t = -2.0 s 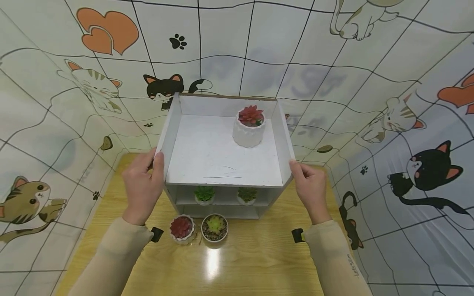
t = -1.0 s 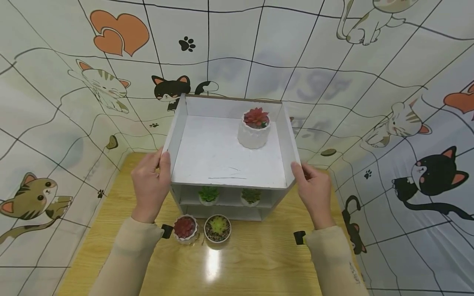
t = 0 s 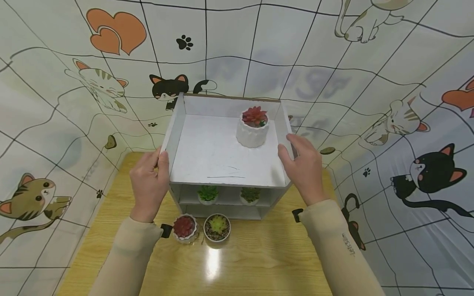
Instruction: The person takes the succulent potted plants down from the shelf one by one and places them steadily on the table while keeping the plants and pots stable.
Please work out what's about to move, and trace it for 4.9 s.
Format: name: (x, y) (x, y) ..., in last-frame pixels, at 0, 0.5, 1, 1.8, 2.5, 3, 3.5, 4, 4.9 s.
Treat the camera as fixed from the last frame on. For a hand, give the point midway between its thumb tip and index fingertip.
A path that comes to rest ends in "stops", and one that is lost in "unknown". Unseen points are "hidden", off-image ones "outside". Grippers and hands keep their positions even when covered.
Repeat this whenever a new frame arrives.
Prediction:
right hand: (287, 141) (278, 137) (274, 135) (264, 133) (263, 125) (260, 124) stops

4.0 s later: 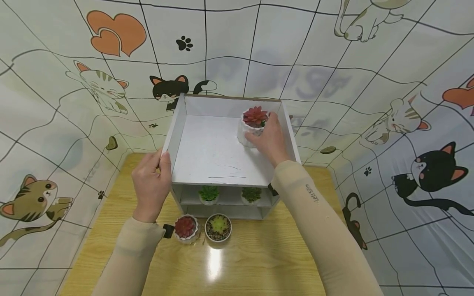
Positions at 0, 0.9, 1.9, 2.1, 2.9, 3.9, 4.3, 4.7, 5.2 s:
red succulent in white textured pot: (253, 127) (254, 128) (254, 130) (254, 131) (257, 136) (258, 142) (258, 146) (258, 150) (258, 154)
right hand: (261, 122) (259, 126) (260, 127) (260, 128) (263, 134) (263, 141) (263, 144) (262, 148) (263, 151)

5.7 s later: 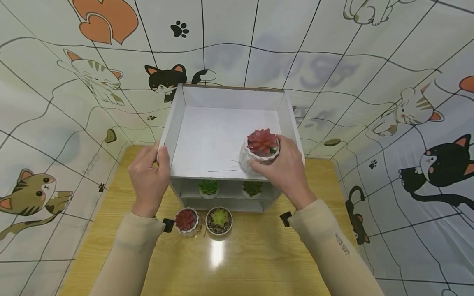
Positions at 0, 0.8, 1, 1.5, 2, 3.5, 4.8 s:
red succulent in white textured pot: (259, 151) (260, 156) (261, 158) (262, 161) (263, 166) (265, 179) (265, 189)
right hand: (264, 150) (265, 155) (266, 157) (267, 160) (267, 165) (269, 180) (270, 191)

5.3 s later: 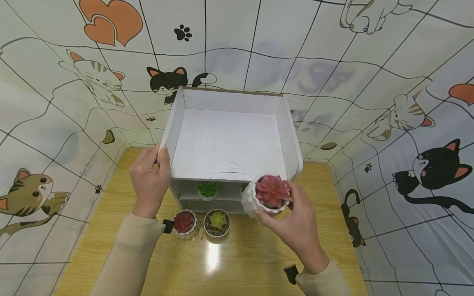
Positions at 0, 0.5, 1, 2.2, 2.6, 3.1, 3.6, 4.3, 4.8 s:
red succulent in white textured pot: (267, 196) (267, 201) (265, 202) (264, 202) (263, 202) (263, 204) (262, 205) (262, 207) (264, 209)
right hand: (271, 198) (270, 202) (269, 203) (267, 204) (267, 204) (266, 206) (266, 208) (267, 209) (268, 211)

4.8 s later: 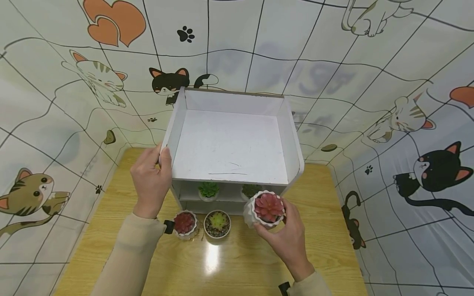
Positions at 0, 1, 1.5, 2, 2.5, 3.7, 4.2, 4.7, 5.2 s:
red succulent in white textured pot: (265, 210) (264, 215) (262, 218) (261, 219) (260, 221) (256, 224) (254, 225) (251, 226) (249, 226)
right hand: (269, 212) (269, 217) (266, 220) (265, 221) (265, 222) (260, 226) (258, 227) (255, 228) (254, 228)

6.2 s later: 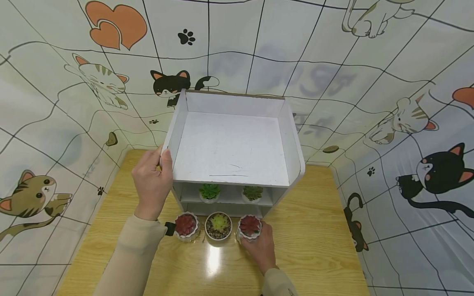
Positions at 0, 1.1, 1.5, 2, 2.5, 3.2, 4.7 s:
right hand: (253, 231) (250, 230) (254, 232) (275, 219) (290, 189) (304, 159) (300, 164)

